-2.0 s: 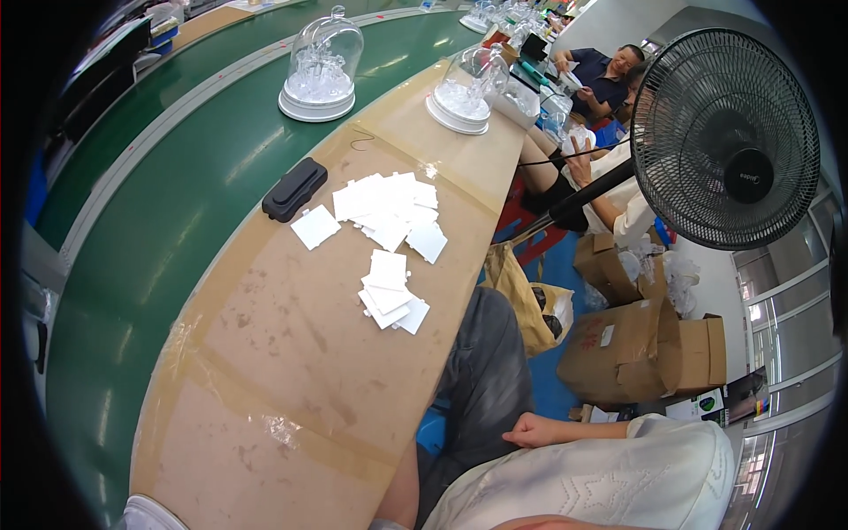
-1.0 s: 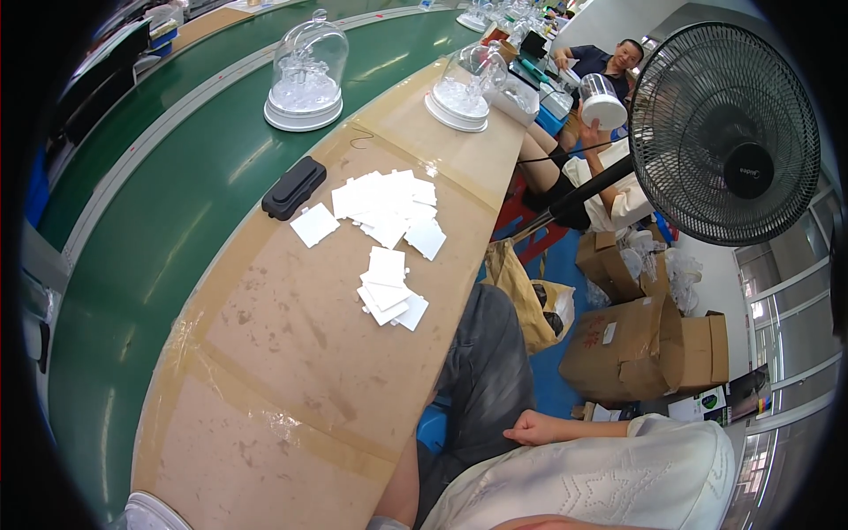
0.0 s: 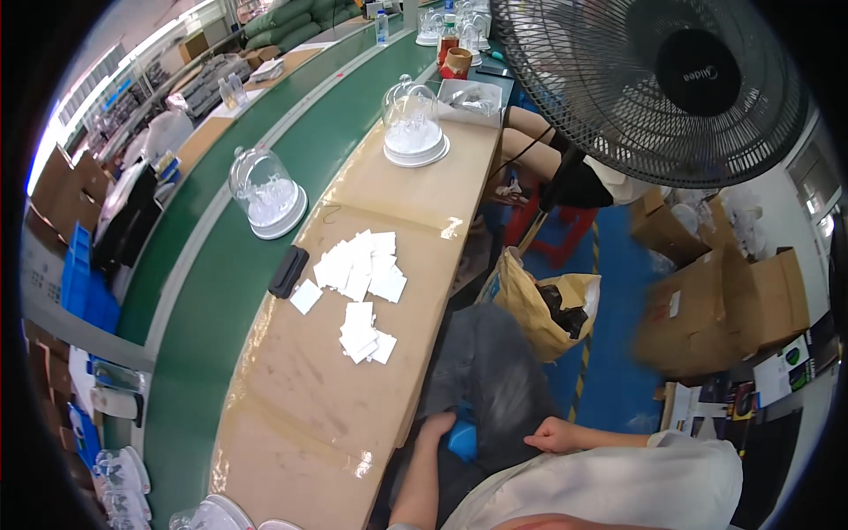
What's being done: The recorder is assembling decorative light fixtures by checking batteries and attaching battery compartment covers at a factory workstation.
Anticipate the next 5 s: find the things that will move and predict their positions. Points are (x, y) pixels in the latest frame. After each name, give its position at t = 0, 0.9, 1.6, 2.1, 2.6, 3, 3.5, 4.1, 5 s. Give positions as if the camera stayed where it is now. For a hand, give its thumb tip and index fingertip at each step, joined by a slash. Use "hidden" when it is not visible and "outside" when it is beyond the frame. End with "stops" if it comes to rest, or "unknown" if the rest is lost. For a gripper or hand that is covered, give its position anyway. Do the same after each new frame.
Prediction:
clear dome lamp with white base: (268, 195) (268, 195) (249, 215) (237, 212) (154, 213) (166, 199) (200, 165) (143, 190) (203, 153)
white square battery cover: (359, 315) (359, 315) (359, 315) (359, 315) (359, 315) (359, 315) (355, 325) (344, 273) (164, 346)
left hand: (454, 409)/(448, 411) (248, 273)/(240, 256) (272, 220)/(212, 218) (252, 204)/(192, 218) (147, 221)/(117, 253) (118, 254)/(132, 221) (116, 242)/(187, 171) (88, 284)/(133, 202) (125, 257)/(165, 179)
right hand: (526, 441)/(551, 451) (526, 438)/(549, 446) (533, 429)/(550, 447) (509, 401)/(516, 405) (374, 329)/(367, 298) (377, 317)/(374, 288) (369, 333)/(371, 304) (373, 274)/(375, 270) (270, 312)/(244, 315)

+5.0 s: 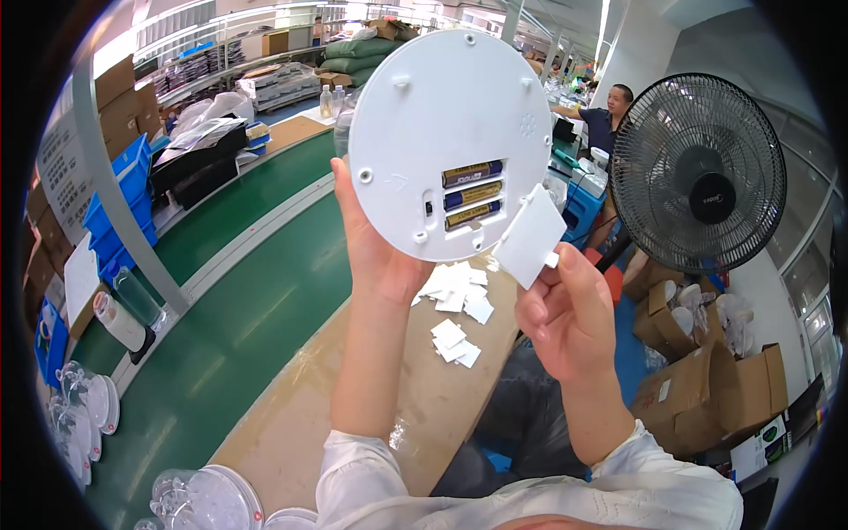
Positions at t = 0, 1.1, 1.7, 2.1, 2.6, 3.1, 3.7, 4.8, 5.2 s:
clear dome lamp with white base: (440, 143) (467, 159) (460, 159) (462, 160) (470, 162) (486, 169) (504, 178) (503, 181) (517, 185)
white square battery cover: (530, 236) (566, 224) (563, 208) (559, 214) (552, 215) (555, 220) (559, 239) (551, 229) (571, 242)
left hand: (333, 171)/(407, 139) (361, 180)/(457, 162) (344, 204)/(434, 160) (357, 204)/(436, 158) (360, 197)/(453, 164) unknown
right hand: (571, 251)/(546, 249) (575, 263)/(592, 243) (570, 249)/(583, 229) (557, 257)/(575, 236) (541, 255)/(557, 240) (540, 261)/(565, 225) (555, 262)/(523, 231) (547, 249)/(540, 214) (562, 250)/(535, 218)

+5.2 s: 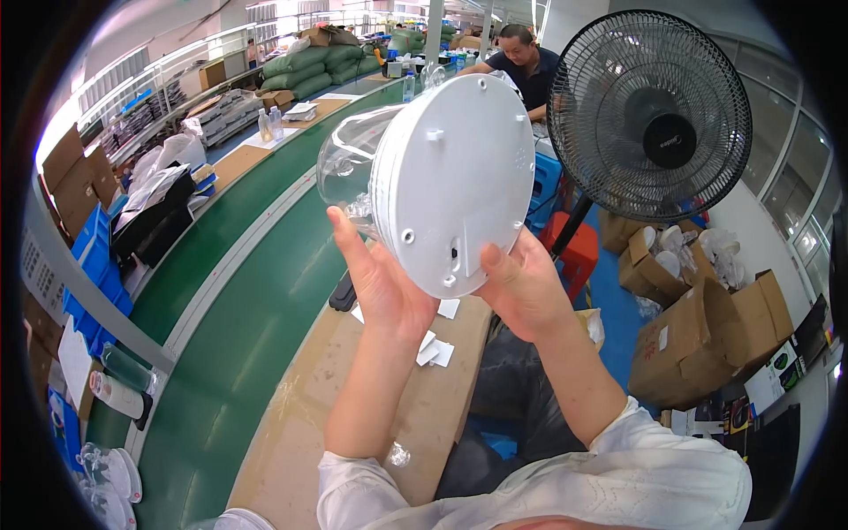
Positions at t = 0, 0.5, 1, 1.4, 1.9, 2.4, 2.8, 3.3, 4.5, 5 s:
clear dome lamp with white base: (432, 180) (442, 185) (466, 197) (468, 197) (456, 190) (488, 249) (483, 319) (447, 380) (477, 426) (433, 433)
white square battery cover: (488, 238) (481, 233) (507, 243) (506, 241) (496, 229) hidden hidden hidden hidden hidden
left hand: (322, 212)/(410, 175) (333, 202)/(422, 182) (361, 193)/(442, 184) (370, 201)/(445, 191) (364, 200)/(436, 191) (424, 238)/(448, 229) (481, 319)/(410, 314) (424, 495)/(349, 444) (532, 499)/(425, 427) (463, 504)/(420, 427)
right hand: (491, 242)/(466, 208) (475, 268)/(528, 166) (495, 280)/(530, 124) (499, 270)/(518, 143) (491, 258)/(501, 141) (581, 315)/(585, 196) (575, 328)/(528, 281) (522, 349)/(464, 360) (504, 375)/(462, 402) (536, 354)/(482, 347)

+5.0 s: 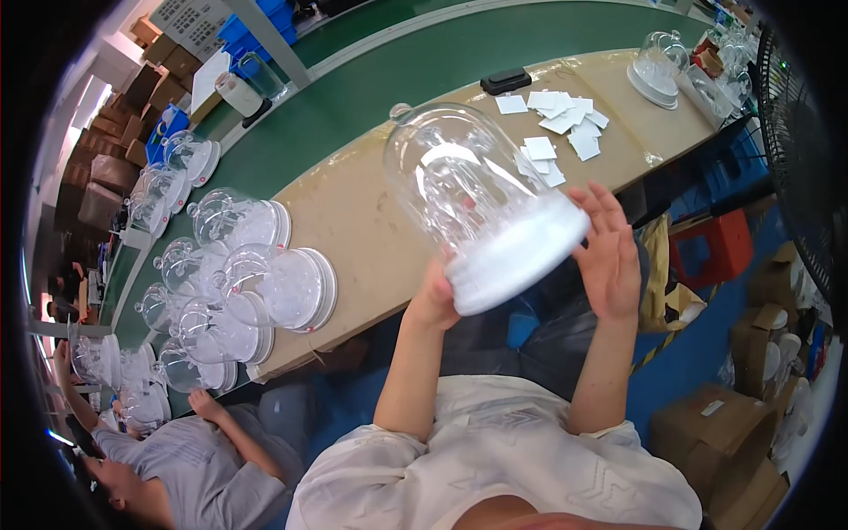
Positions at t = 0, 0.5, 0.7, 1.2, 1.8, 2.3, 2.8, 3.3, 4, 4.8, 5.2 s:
clear dome lamp with white base: (482, 209) (476, 185) (473, 183) (479, 189) (492, 200) (476, 205) (472, 206) (478, 211) (525, 217) (515, 212) (514, 215)
white square battery cover: hidden (492, 210) hidden hidden hidden (538, 254) (521, 247) (532, 242) (549, 246) hidden hidden
left hand: (440, 284)/(480, 210) (410, 233)/(473, 183) (425, 251)/(473, 193) (443, 258)/(471, 206) (462, 271)/(488, 212) (465, 289)/(460, 207) (425, 268)/(462, 196) (424, 256)/(473, 200) (472, 258)/(507, 219) (475, 275)/(506, 228) (468, 269)/(504, 224)
right hand: (630, 224)/(589, 185) (519, 221)/(560, 158) (509, 218)/(547, 157) (514, 225)/(535, 169) (531, 240)/(555, 180) (548, 255)/(559, 179) (541, 261)/(554, 180) (542, 258)/(569, 185) (545, 251)/(595, 182) (549, 266)/(573, 191) (548, 257)/(564, 192)

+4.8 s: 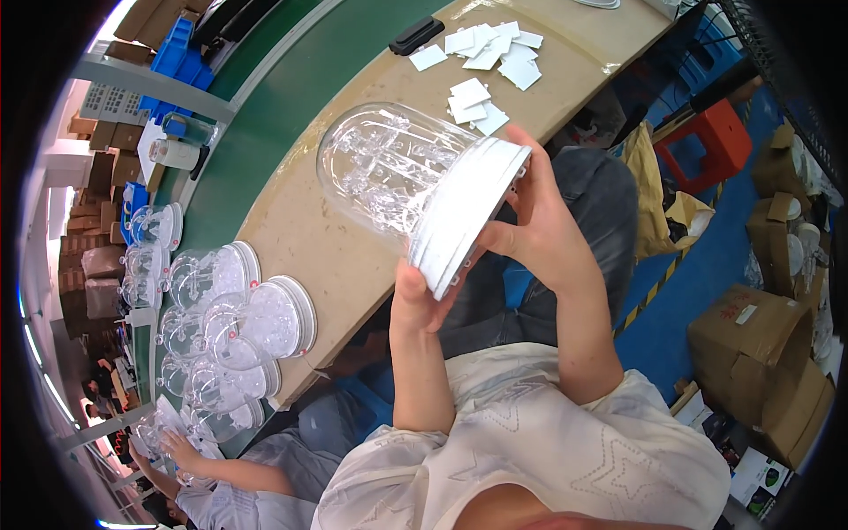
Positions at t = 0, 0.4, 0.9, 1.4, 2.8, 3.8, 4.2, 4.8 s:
clear dome lamp with white base: (424, 188) (423, 191) (285, 137) (243, 99) (199, 165) stops
left hand: (403, 273)/(447, 196) (393, 269)/(443, 192) (350, 170)/(343, 138) (308, 92)/(242, 132) (529, 120)/(535, 114) (540, 111)/(547, 108) (525, 118)/(533, 116) (527, 116)/(535, 114)
right hand: (481, 240)/(508, 130) (482, 227)/(495, 136) (539, 187)/(520, 161) (522, 240)/(519, 224) (505, 239)/(513, 237) (509, 225)/(505, 219) (494, 237)/(497, 230) (498, 235)/(501, 228)

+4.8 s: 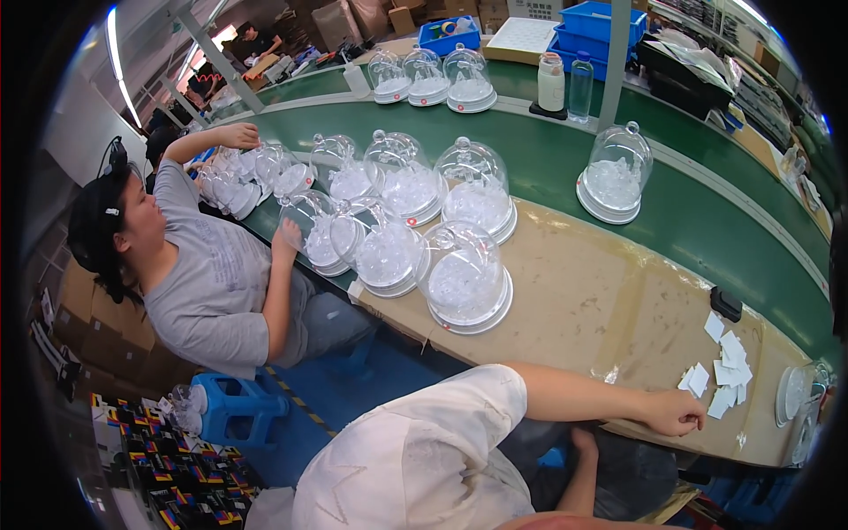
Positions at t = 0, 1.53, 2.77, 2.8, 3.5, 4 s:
left hand: (690, 424)/(693, 427) (674, 413)/(679, 416) stops
right hand: (571, 417)/(574, 414) (549, 401)/(551, 391) stops

